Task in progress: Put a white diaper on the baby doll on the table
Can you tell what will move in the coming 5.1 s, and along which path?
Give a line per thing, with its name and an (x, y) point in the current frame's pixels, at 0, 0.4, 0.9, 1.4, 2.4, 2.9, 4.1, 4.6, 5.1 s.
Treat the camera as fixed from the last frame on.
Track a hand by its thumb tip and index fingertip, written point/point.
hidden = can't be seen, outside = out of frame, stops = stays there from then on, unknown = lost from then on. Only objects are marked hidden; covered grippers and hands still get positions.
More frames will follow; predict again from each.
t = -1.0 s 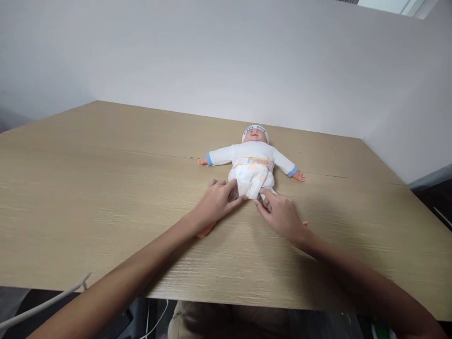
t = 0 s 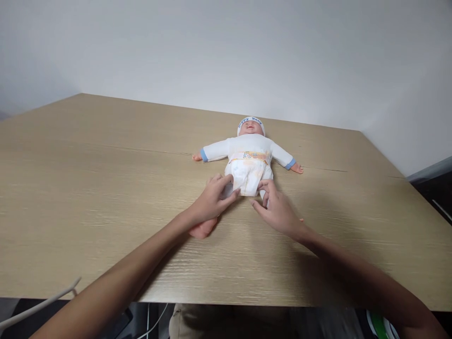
left hand: (240, 190)/(230, 195) (236, 191)/(226, 180) (242, 192)/(241, 187) (242, 182)/(243, 181) (246, 179)/(243, 187) (247, 177)/(244, 185) (247, 186)/(242, 188) (243, 200)/(240, 184) (242, 200)/(241, 190)
right hand: (254, 202)/(257, 190) (258, 192)/(269, 189) (253, 195)/(259, 198) (252, 190)/(259, 199) (253, 184)/(256, 192) (255, 183)/(254, 190) (255, 192)/(272, 199) (249, 199)/(260, 199) (252, 197)/(257, 199)

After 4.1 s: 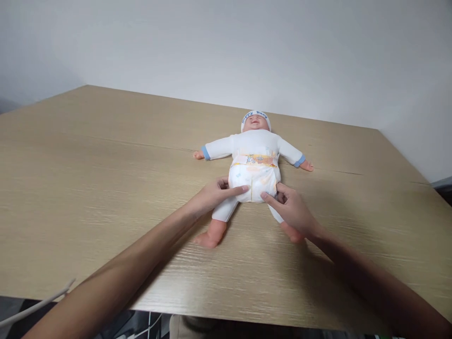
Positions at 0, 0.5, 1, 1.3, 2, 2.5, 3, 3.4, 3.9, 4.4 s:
baby doll in white outfit: (254, 162) (254, 162) (254, 162) (254, 162) (254, 162) (254, 162) (254, 162) (255, 167) (254, 168) (306, 266)
left hand: (253, 190)/(247, 190) (248, 203)/(245, 185) (247, 203)/(246, 192) (246, 202)/(248, 192) (250, 193)/(241, 196) (249, 187)/(247, 189) (234, 177)/(233, 181) (223, 155)/(216, 146) (230, 157)/(218, 157) (235, 292)/(229, 250)
right hand: (261, 195)/(279, 204) (255, 202)/(266, 203) (258, 200)/(263, 203) (257, 199)/(262, 199) (256, 196)/(266, 201) (258, 193)/(264, 197) (276, 197)/(274, 183) (288, 161)/(297, 147) (281, 160)/(282, 154) (321, 220)/(310, 197)

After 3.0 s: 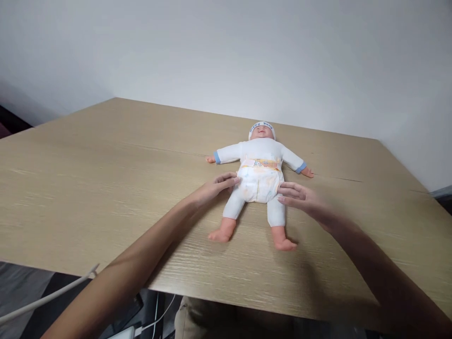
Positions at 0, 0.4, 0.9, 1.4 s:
baby doll in white outfit: (260, 169) (260, 171) (260, 172) (303, 254)
left hand: (243, 178)/(241, 183) (232, 159)/(226, 151) (238, 162)/(227, 161) (242, 271)/(237, 239)
right hand: (279, 197)/(277, 186) (291, 166)/(299, 155) (284, 166)/(285, 161) (319, 217)/(309, 199)

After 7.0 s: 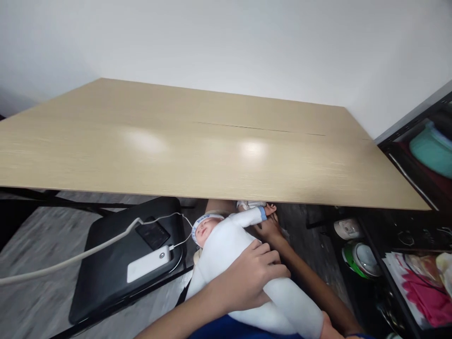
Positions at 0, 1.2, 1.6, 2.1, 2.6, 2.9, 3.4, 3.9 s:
baby doll in white outfit: (240, 266) (237, 278) (265, 273) (258, 189) (253, 167) (249, 158) (245, 138) (246, 125)
left hand: (276, 290)/(287, 278) (203, 269)/(205, 261) (213, 268)/(202, 232) (228, 177)/(226, 159) (223, 155)/(224, 144) (224, 147)/(217, 139) (224, 131)/(216, 126) (228, 121)/(220, 117)

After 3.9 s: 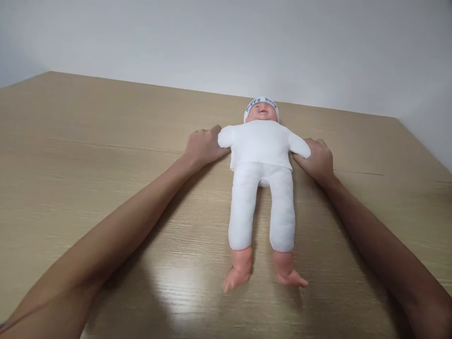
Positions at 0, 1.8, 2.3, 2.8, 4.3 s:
baby doll in white outfit: (261, 162) (271, 170) stops
left hand: (230, 148)/(218, 139) (195, 177)/(187, 160) outside outside outside
right hand: (295, 154)/(298, 149) (318, 182)/(323, 164) unknown

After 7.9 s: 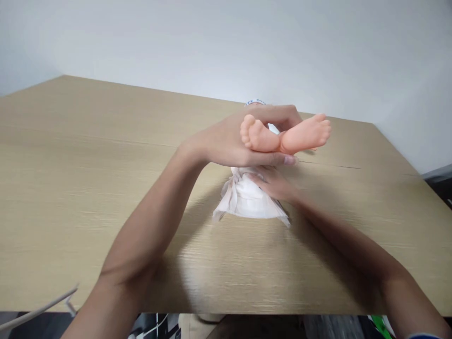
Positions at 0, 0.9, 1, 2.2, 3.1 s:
baby doll in white outfit: (267, 139) (267, 138) (267, 139) (262, 142) (260, 150)
white diaper: hidden (251, 195) (251, 195) (257, 199) (264, 211)
left hand: (295, 165)/(300, 147) (296, 167)/(303, 148) (300, 170)/(299, 147) (285, 180)/(289, 156) (243, 210)/(239, 193)

